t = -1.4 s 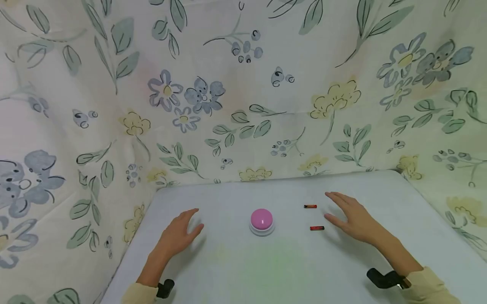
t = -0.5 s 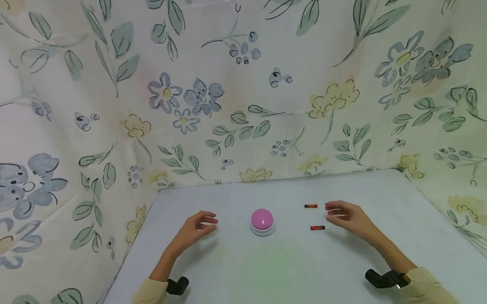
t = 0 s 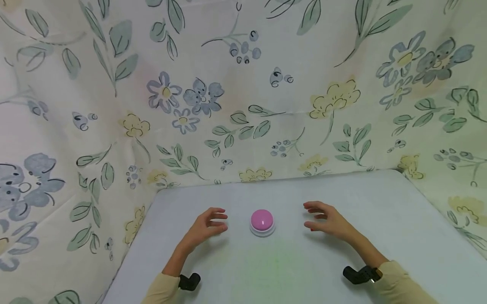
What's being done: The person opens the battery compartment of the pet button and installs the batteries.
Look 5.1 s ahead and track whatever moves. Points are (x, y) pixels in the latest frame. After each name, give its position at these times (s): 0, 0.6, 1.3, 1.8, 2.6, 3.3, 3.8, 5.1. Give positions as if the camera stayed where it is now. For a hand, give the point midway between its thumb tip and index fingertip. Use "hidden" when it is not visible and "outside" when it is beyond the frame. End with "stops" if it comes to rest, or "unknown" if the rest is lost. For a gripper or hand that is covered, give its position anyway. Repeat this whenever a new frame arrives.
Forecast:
left hand: (224, 220) (229, 221) (237, 221) (244, 220) (253, 222) (256, 222) (260, 218) (266, 220)
right hand: (306, 216) (296, 216) (282, 216) (274, 216) (269, 221) (266, 221) (270, 219) (271, 220)

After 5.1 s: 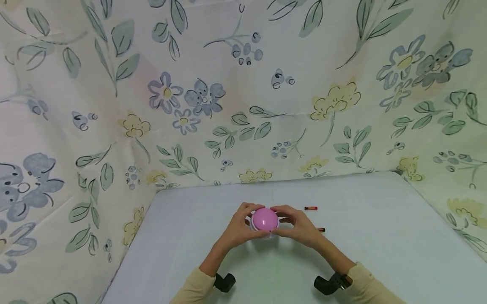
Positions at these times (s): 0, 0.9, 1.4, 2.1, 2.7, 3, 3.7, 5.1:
pink and white pet button: (265, 221) (270, 222) (273, 220) (275, 219) (276, 220) (277, 221) (273, 226) (273, 225)

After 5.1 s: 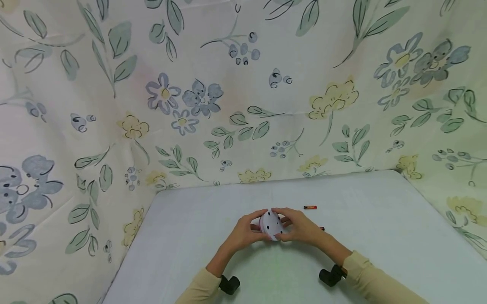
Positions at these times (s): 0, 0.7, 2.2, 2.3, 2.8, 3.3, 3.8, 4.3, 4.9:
white battery cover: hidden hidden hidden hidden (272, 227) (273, 226) (283, 222) (311, 215) (336, 216)
right hand: (273, 225) (273, 225) (272, 228) (272, 228) (273, 234) (278, 227) (289, 223) (317, 218) (341, 219)

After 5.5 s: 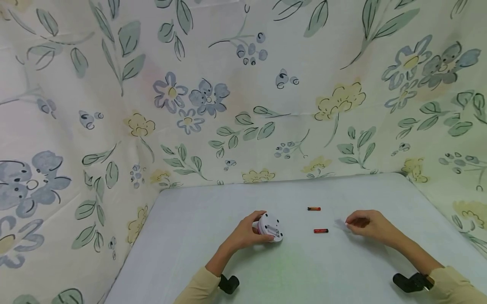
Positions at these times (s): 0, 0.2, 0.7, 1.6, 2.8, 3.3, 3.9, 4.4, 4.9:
red and black battery: (314, 209) (314, 209) (314, 209) (314, 209) (317, 207) (314, 207) (305, 212) (295, 218) (285, 223)
right hand: (349, 228) (348, 228) (341, 220) (319, 211) (322, 210) (319, 211) (309, 215) (298, 222) (288, 227)

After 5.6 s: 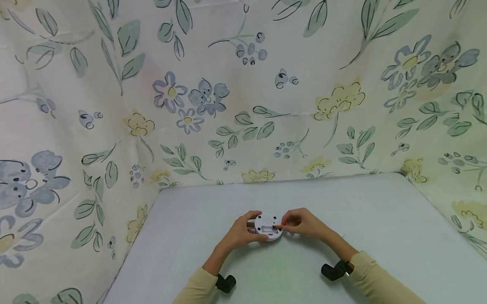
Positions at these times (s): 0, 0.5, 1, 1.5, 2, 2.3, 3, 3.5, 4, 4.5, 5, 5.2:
red and black battery: (279, 226) (271, 228) stops
right hand: (282, 229) (275, 230) (277, 228) (275, 224) (273, 224) (272, 226) (279, 222) (299, 212) (317, 211) (325, 222) (323, 233) (323, 234)

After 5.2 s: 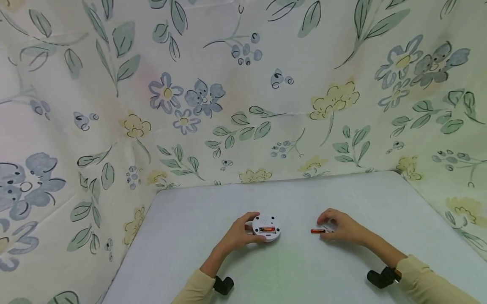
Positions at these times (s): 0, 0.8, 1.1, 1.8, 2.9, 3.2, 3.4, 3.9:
red and black battery: (318, 231) (317, 229) (315, 224) (311, 216) (286, 220) (279, 223) (275, 224) (266, 228)
right hand: (320, 232) (321, 232) (320, 227) (315, 220) (289, 224) (282, 225) (278, 226) (267, 229)

